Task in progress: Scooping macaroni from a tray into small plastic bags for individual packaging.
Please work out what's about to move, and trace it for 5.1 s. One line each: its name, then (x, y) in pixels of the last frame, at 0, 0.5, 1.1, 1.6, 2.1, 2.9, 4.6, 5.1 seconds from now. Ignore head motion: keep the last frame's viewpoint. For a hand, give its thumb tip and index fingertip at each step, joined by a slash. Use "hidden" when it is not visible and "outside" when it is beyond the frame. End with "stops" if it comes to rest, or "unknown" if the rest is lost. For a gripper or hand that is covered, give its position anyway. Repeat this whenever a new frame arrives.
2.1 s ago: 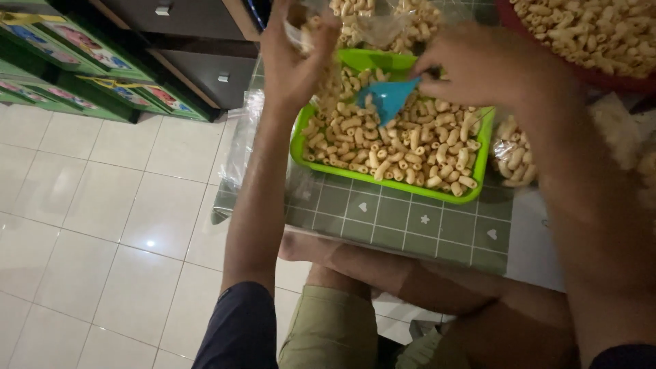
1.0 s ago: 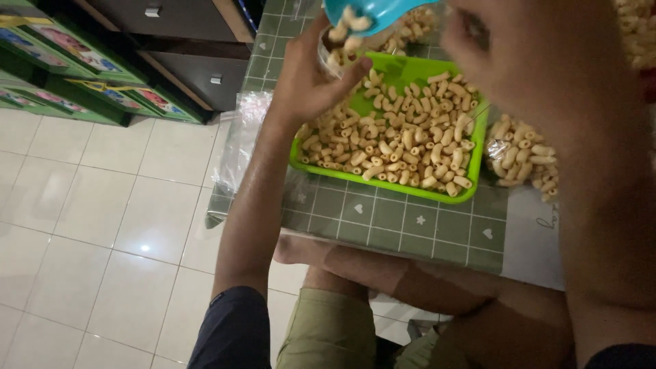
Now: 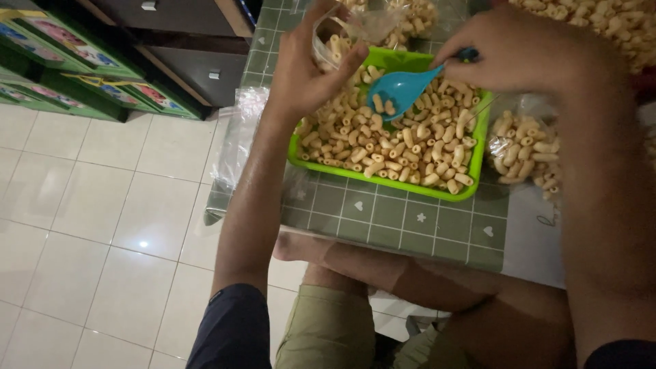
blue plastic scoop: (412, 87) (437, 48) (417, 80) (425, 53) (436, 18) (406, 88) (410, 81) (385, 14)
left hand: (364, 47)/(350, 1) (365, 52)/outside (365, 52)/(350, 2) (369, 57)/outside (366, 52)/outside (365, 52)/(348, 5) (368, 52)/(352, 22) (370, 55)/(350, 11)
right hand: (444, 71)/(437, 68) (472, 45)/(464, 44) (448, 64)/(445, 57) unknown

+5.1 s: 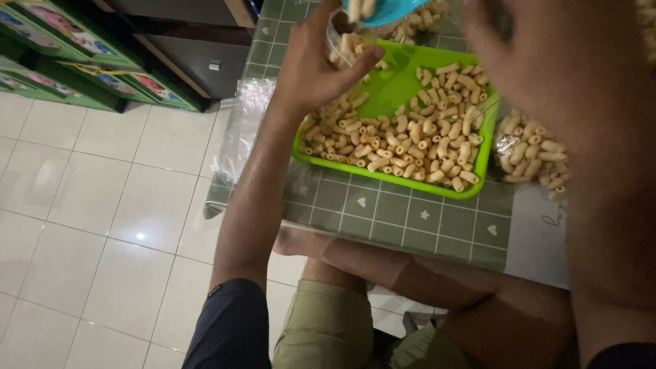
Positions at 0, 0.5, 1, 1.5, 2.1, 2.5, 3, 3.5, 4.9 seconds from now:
blue plastic scoop: (398, 7) outside (446, 107) (462, 126) stops
small clear plastic bag of macaroni: (351, 49) (336, 42) (336, 49) (414, 156) (409, 150) (403, 150) (404, 155) (408, 162) (406, 166)
left hand: (380, 50)/(360, 4) (364, 34)/(354, 5) (369, 45)/outside (401, 180)/(389, 86) (386, 166)/(361, 131) (380, 167)/(361, 140) (382, 161)/(378, 132) (390, 177)/(382, 136) (396, 188)/(388, 141)
right hand: (471, 5)/(482, 17) (491, 12)/(502, 14) (479, 139)/(480, 110) (399, 188)/(421, 158) (423, 180)/(458, 134) (422, 183)/(431, 137) (422, 181)/(430, 133) (422, 179)/(436, 130) (406, 192)/(424, 141)

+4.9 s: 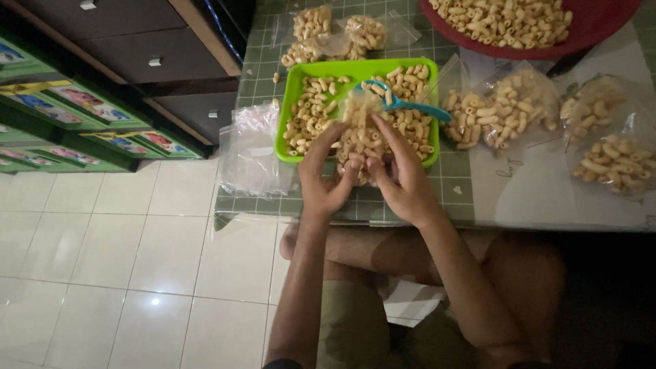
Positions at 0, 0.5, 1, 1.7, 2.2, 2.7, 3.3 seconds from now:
right hand: (366, 159)/(369, 115) (370, 156)/(373, 113) (371, 150)/(370, 118) (371, 149)/(362, 138) (377, 147)/(368, 124) (369, 150)/(367, 119) (368, 157)/(364, 124)

